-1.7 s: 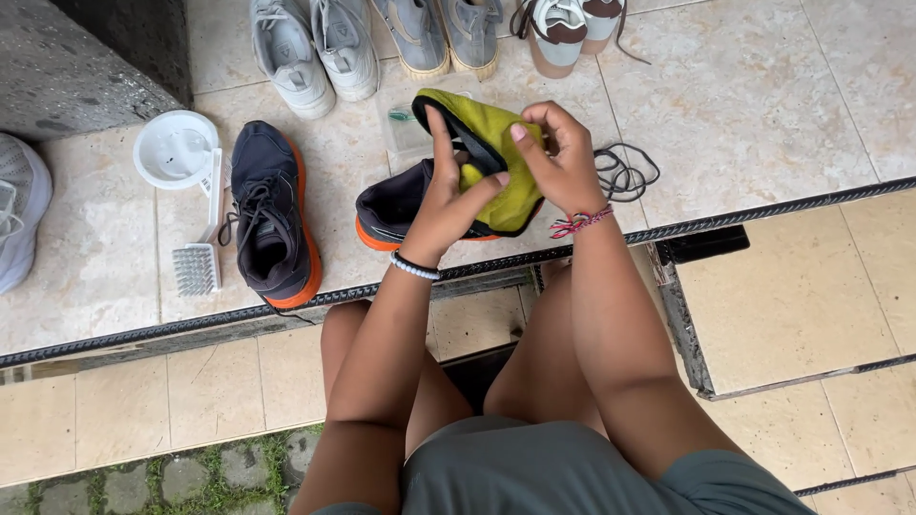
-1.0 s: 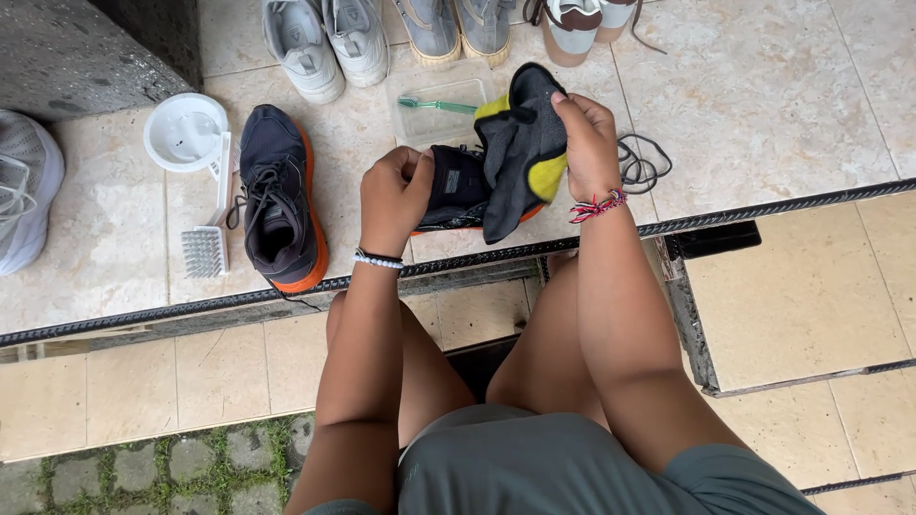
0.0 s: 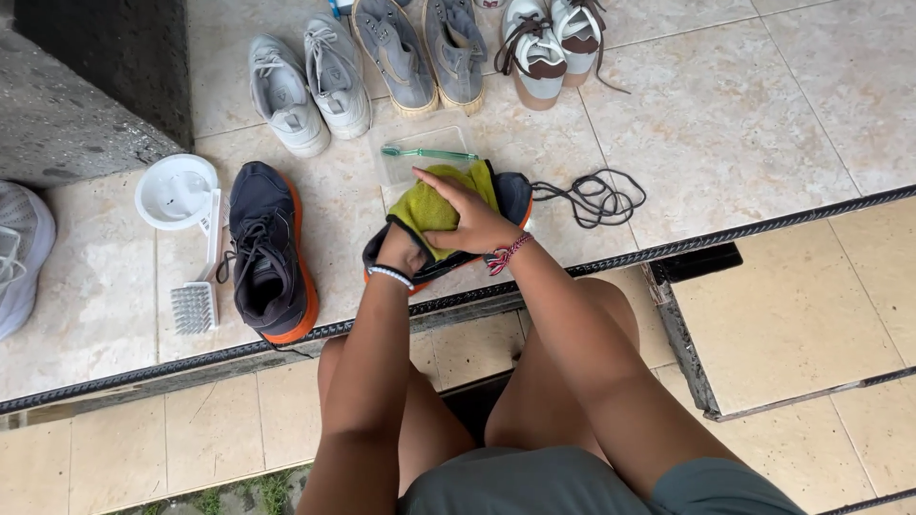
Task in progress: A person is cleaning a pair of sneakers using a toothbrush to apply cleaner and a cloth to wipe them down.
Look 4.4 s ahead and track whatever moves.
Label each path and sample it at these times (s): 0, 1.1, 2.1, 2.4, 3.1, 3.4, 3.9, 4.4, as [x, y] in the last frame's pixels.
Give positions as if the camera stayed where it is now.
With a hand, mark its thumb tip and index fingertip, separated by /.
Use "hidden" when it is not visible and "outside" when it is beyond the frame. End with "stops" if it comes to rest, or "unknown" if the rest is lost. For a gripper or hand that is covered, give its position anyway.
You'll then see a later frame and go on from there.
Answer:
yellow-green and gray cloth: [444, 207] [460, 197] [442, 195] [450, 190] [470, 190] [470, 187] [490, 188] [501, 169]
left hand: [429, 195]/[442, 196] [441, 212]/[445, 208] [426, 210]/[442, 231] [426, 204]/[442, 229] [436, 205]/[448, 218] [440, 208]/[452, 221] [449, 213]/[453, 214] [478, 215]/[451, 209]
right hand: [427, 237]/[411, 168] [462, 191]/[458, 195] [448, 184]/[450, 188] [455, 173]/[454, 182] [470, 185]/[482, 163] [477, 168]/[466, 166] [500, 153]/[498, 142] [560, 145]/[531, 144]

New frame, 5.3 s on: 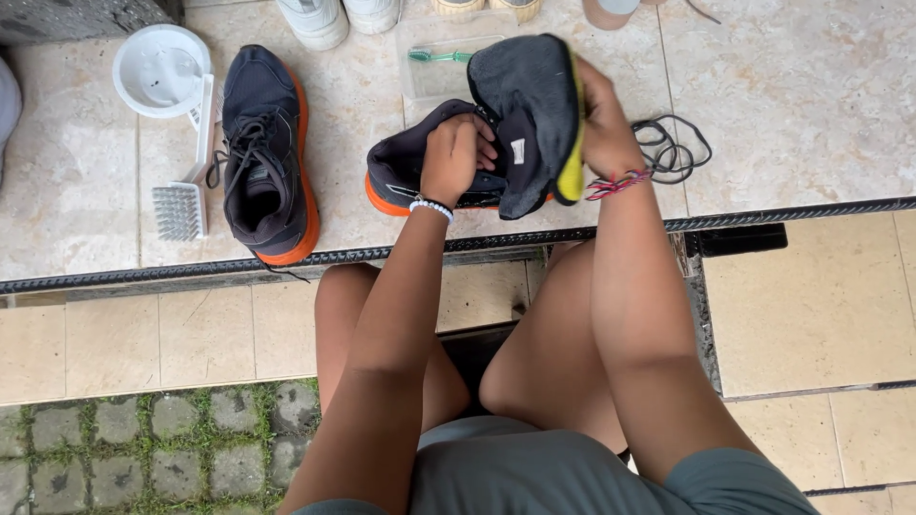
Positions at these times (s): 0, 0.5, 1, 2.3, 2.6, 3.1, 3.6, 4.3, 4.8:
yellow-green and gray cloth: [532, 120] [494, 145] [503, 144] [489, 151] [485, 145] [491, 142] stops
left hand: [468, 129]/[493, 140] [486, 143]/[487, 142] [474, 121]/[486, 142] [435, 88]/[477, 123] [440, 88]/[480, 104] [451, 93]/[477, 112] [448, 93]/[474, 112] [439, 81]/[456, 96] [447, 85]/[470, 98]
right hand: [530, 112]/[528, 79] [469, 142]/[464, 136] [487, 131]/[488, 123] [468, 171]/[479, 169] [477, 143]/[471, 136] [465, 137]/[474, 152] [469, 174]/[472, 160] [465, 155]/[468, 148] [465, 137]/[456, 154]

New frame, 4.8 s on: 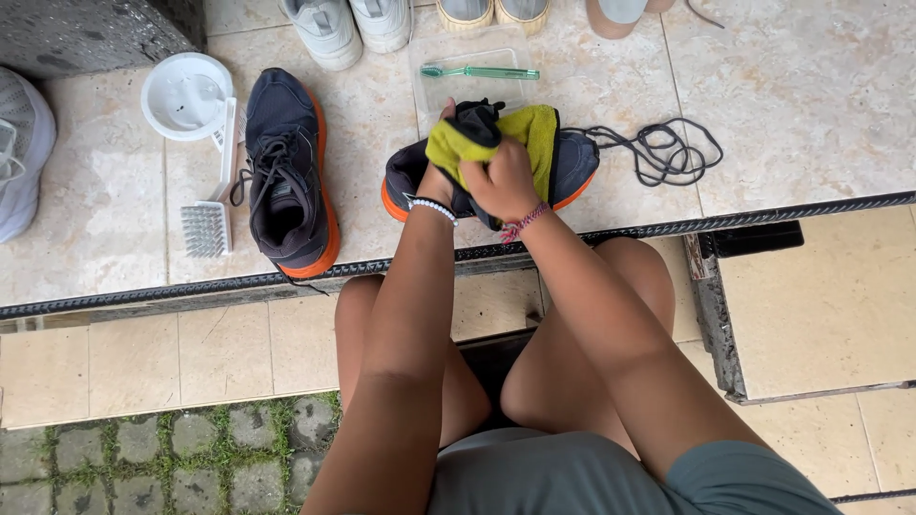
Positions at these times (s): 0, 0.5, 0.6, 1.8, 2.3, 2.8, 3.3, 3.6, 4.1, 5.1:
yellow-green and gray cloth: [495, 146] [489, 151] [486, 151] [491, 144] [488, 153] [658, 122] [543, 156] [541, 149] [552, 142] [530, 164]
left hand: [451, 94]/[473, 105] [448, 98]/[482, 106] [446, 100]/[478, 108] [438, 96]/[484, 117] [436, 88]/[483, 109] [455, 101]/[501, 127] [480, 100]/[495, 123] [459, 93]/[482, 114] [475, 123]/[488, 137] [501, 158]/[507, 165]
right hand: [469, 143]/[462, 160] [464, 157]/[475, 160] [460, 150]/[473, 156] [462, 148]/[471, 110] [489, 172]/[510, 123] [629, 143]/[662, 99] [485, 161]/[492, 136] [495, 149]/[491, 123] [523, 116]/[510, 107] [513, 170]/[497, 157]

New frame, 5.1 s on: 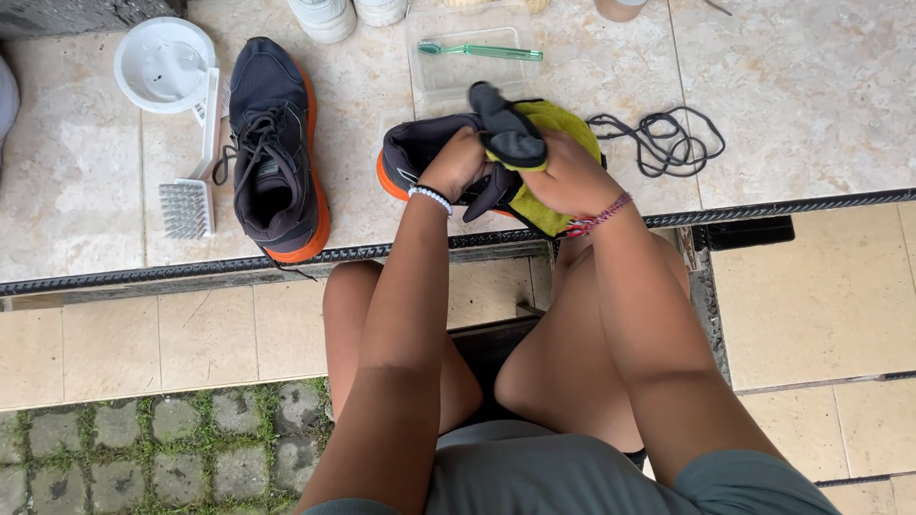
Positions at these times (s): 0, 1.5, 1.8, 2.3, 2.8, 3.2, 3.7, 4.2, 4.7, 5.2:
yellow-green and gray cloth: [532, 149] [528, 143] [522, 141] [518, 143] [532, 139] [523, 138] [563, 123] [533, 132] [567, 120] [523, 140]
left hand: [501, 142]/[507, 150] [501, 141]/[506, 144] [502, 140]/[507, 143] [502, 141]/[505, 144] [505, 149]/[506, 145] [496, 123]/[513, 120] [484, 107]/[503, 121] [467, 78]/[509, 105] [479, 95]/[505, 117] [466, 91]/[488, 97]
right hand: [516, 154]/[498, 140] [460, 125]/[455, 114] [462, 112]/[460, 116] [464, 123]/[463, 120] [495, 111]/[491, 114] [501, 118]/[488, 111] [556, 107]/[562, 96] [514, 118]/[498, 115] [553, 108]/[556, 87] [472, 155]/[471, 130]

